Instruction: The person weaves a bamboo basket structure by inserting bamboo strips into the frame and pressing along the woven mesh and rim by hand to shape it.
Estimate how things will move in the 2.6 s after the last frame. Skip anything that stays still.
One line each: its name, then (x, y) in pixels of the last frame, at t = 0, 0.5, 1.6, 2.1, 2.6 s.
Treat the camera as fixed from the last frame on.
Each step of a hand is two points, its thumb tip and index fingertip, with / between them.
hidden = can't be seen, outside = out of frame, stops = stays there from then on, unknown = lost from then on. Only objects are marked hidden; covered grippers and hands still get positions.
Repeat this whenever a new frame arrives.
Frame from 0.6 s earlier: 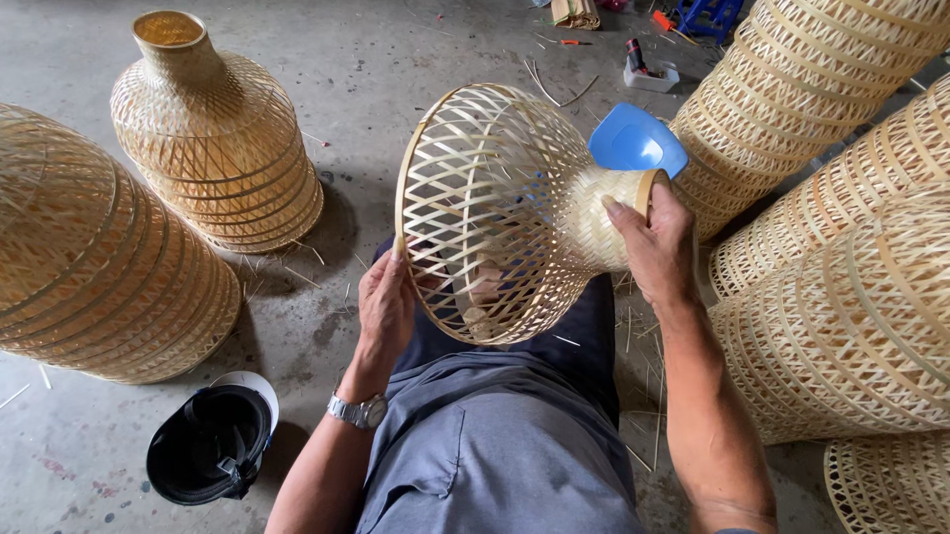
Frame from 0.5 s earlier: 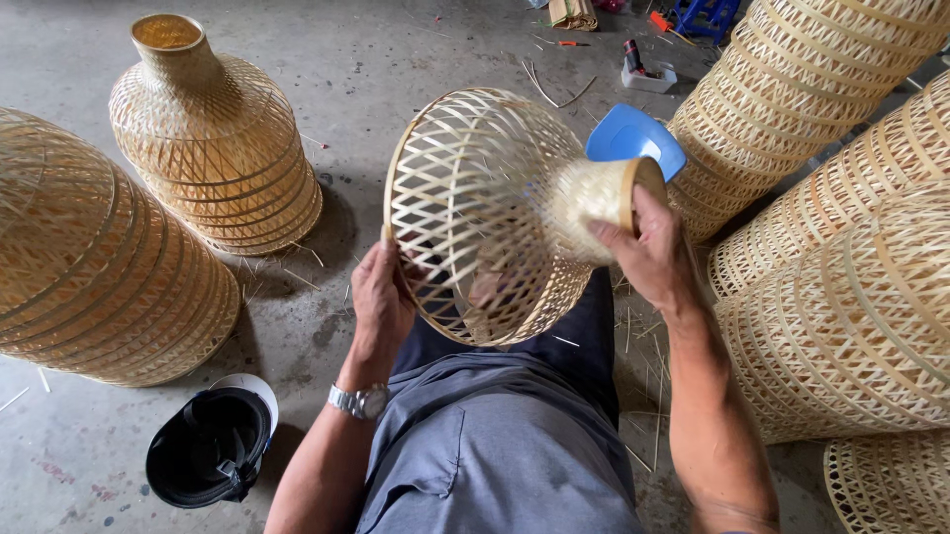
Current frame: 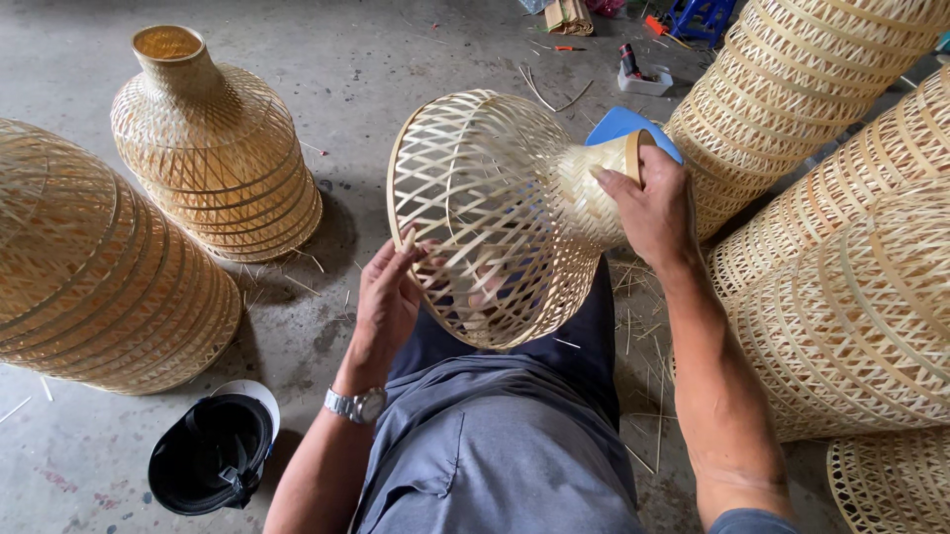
left hand: (408, 247)/(420, 228) (417, 231)/(358, 200) (423, 240)/(359, 174) (417, 241)/(353, 176) (408, 231)/(355, 167)
right hand: (597, 170)/(605, 163) (593, 182)/(606, 171) (575, 242)/(598, 202) (579, 246)/(604, 204) (571, 262)/(598, 221)

